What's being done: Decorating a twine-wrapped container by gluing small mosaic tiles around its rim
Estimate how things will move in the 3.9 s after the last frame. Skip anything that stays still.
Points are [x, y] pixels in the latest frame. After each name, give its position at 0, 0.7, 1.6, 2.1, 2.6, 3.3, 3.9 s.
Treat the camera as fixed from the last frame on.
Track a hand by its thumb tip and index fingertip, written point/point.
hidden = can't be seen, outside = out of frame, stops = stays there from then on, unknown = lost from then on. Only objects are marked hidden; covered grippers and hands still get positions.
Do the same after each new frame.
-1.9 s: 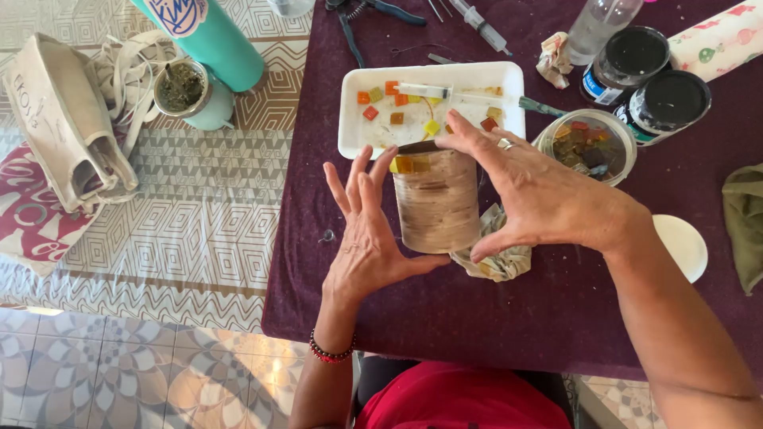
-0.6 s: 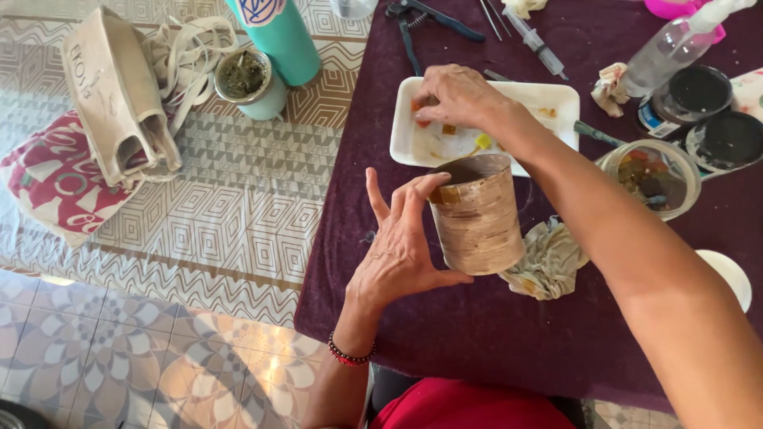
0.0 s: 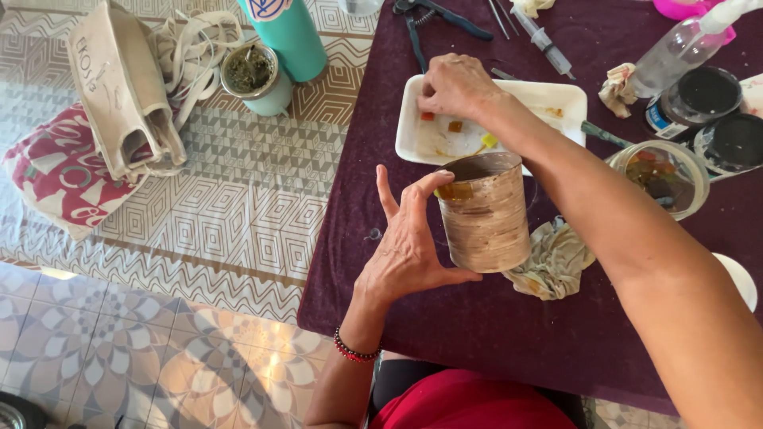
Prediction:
orange square mosaic tile: [440, 110] [532, 152] [493, 198] stops
left hand: [486, 277]/[441, 178] [496, 279]/[454, 178] [493, 280]/[451, 187] stops
right hand: [420, 100]/[436, 92] [541, 150]/[536, 142] [499, 197]/[497, 194] [511, 181]/[508, 182] [500, 208]/[502, 187] [500, 200]/[500, 191] [500, 199]/[499, 189]

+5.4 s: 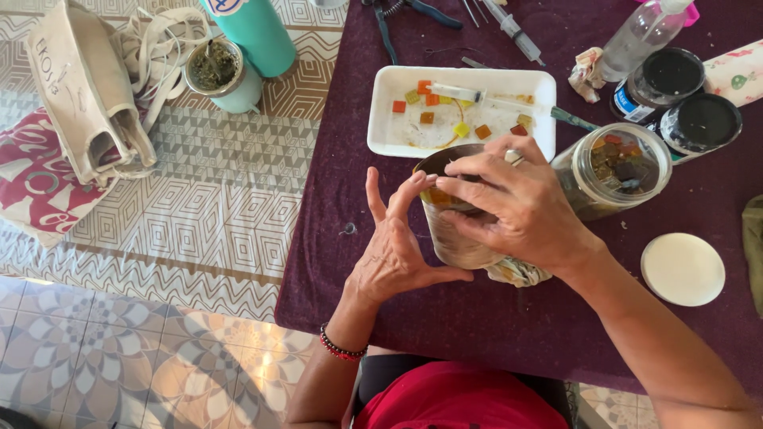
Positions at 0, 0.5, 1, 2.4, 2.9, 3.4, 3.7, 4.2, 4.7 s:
twine-wrapped cylindrical container: [463, 210] [468, 211] [472, 207] [484, 212] [486, 211] stops
left hand: [476, 276]/[417, 185] [442, 224]/[407, 158] [461, 223]/[430, 166] [463, 213]/[460, 204] [466, 210]/[460, 208] [468, 211]/[462, 208] [470, 210]/[464, 209] [472, 211]/[466, 210] [475, 211]/[470, 211]
right hand: [437, 212]/[440, 182] [447, 200]/[449, 183] [460, 208]/[458, 172] [476, 213]/[472, 205] [475, 214]/[472, 203] [478, 214]/[474, 204] [481, 212]/[475, 204] stops

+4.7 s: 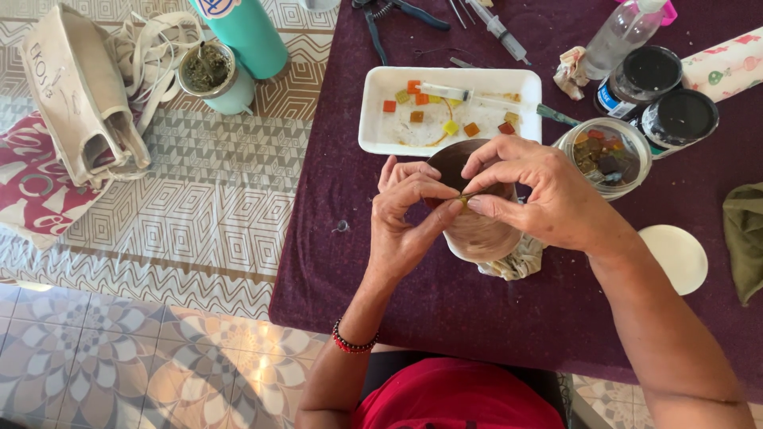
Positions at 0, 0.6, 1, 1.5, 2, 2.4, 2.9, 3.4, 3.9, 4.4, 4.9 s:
twine-wrapped cylindrical container: [477, 204] [482, 201] [483, 202] [484, 201] [482, 202] [485, 202] [492, 199] stops
left hand: [460, 203]/[456, 204] [453, 203]/[460, 194] [458, 203]/[460, 201] [455, 200]/[459, 198] [446, 196]/[448, 194] [447, 206]/[456, 183] [458, 204]/[453, 178] [479, 206]/[477, 189] [481, 206]/[476, 203] stops
right hand: [471, 206]/[464, 196] [482, 208]/[471, 186] [475, 207]/[470, 197] [473, 207]/[467, 192] [486, 204]/[475, 186] [496, 198]/[487, 194] [474, 221]/[471, 192] [498, 204]/[500, 194] stops

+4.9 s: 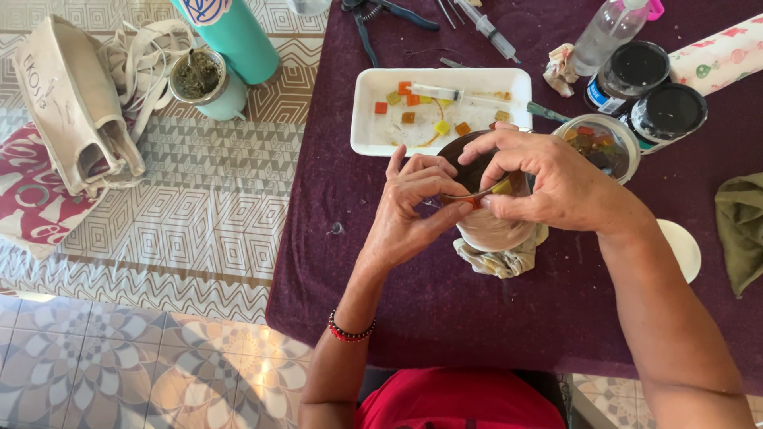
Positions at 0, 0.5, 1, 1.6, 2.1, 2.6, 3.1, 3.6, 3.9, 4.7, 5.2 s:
twine-wrapped cylindrical container: [485, 195] [481, 201] [479, 203] [480, 204] [479, 204] [479, 204] [479, 205] [478, 205] [480, 206] [477, 205] [472, 207]
left hand: [473, 207]/[466, 206] [457, 222]/[458, 180] [452, 210]/[452, 198] [453, 207]/[453, 203] [457, 217]/[459, 198] [458, 214]/[459, 204] [458, 215]/[459, 207] [469, 225]/[464, 198] [472, 218]/[463, 211] [465, 216]/[458, 209] [449, 215]/[450, 192]
right hand: [486, 206]/[491, 198] [490, 203]/[492, 199] [490, 203]/[491, 199] [489, 204]/[490, 200] [491, 205]/[489, 200] [488, 205]/[488, 201] [488, 207]/[489, 203] [487, 210]/[486, 206] [486, 211]/[486, 206] [480, 215]/[477, 203] [486, 211]/[459, 181]

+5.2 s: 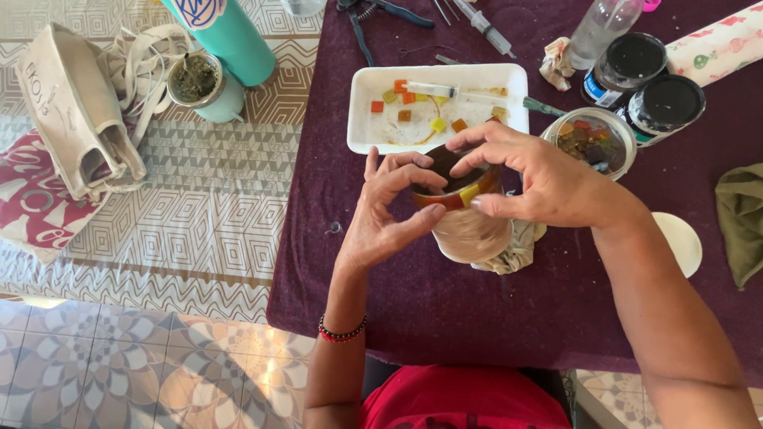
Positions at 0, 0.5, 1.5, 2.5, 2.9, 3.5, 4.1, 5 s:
left hand: [442, 211]/[443, 189] [442, 196]/[444, 187] [441, 204]/[441, 199] [446, 206]/[445, 202] [447, 207]/[446, 205] stops
right hand: [479, 206]/[452, 177] [451, 207]/[446, 176] [463, 194]/[449, 190] [460, 205]/[456, 198] [462, 205]/[458, 197] [459, 208]/[458, 201] stops

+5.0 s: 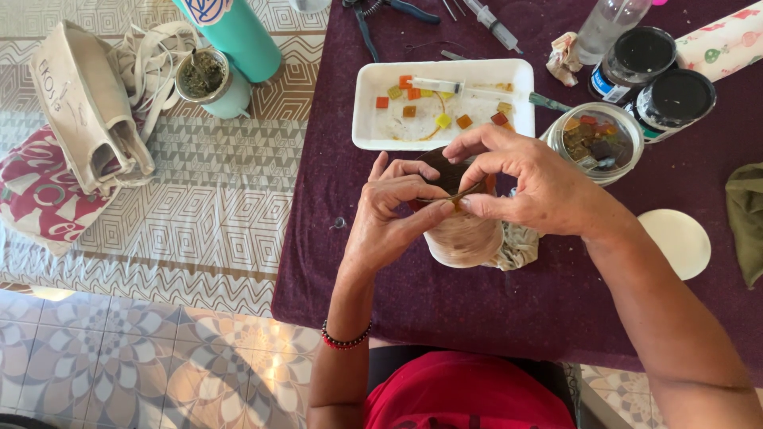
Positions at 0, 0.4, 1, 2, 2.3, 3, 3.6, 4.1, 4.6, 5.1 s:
twine-wrapped cylindrical container: [460, 209] [460, 208] [459, 208] [460, 209] [459, 209] [457, 207] [446, 206] stops
orange square mosaic tile: hidden hidden hidden hidden hidden [482, 180] [459, 180] stops
left hand: [452, 207]/[450, 207] [451, 206]/[449, 208] [451, 208]/[448, 207] [451, 210]/[448, 210] [444, 205]/[453, 201] [456, 209]/[450, 170] [420, 198]/[435, 177] [444, 206]/[432, 176] [440, 200]/[436, 184] [440, 198]/[440, 183]
right hand: [463, 207]/[464, 201] [463, 208]/[462, 202] [461, 208]/[462, 203] [461, 210]/[461, 207] [458, 211]/[461, 202] [452, 198]/[448, 169] [471, 197]/[446, 167] stops

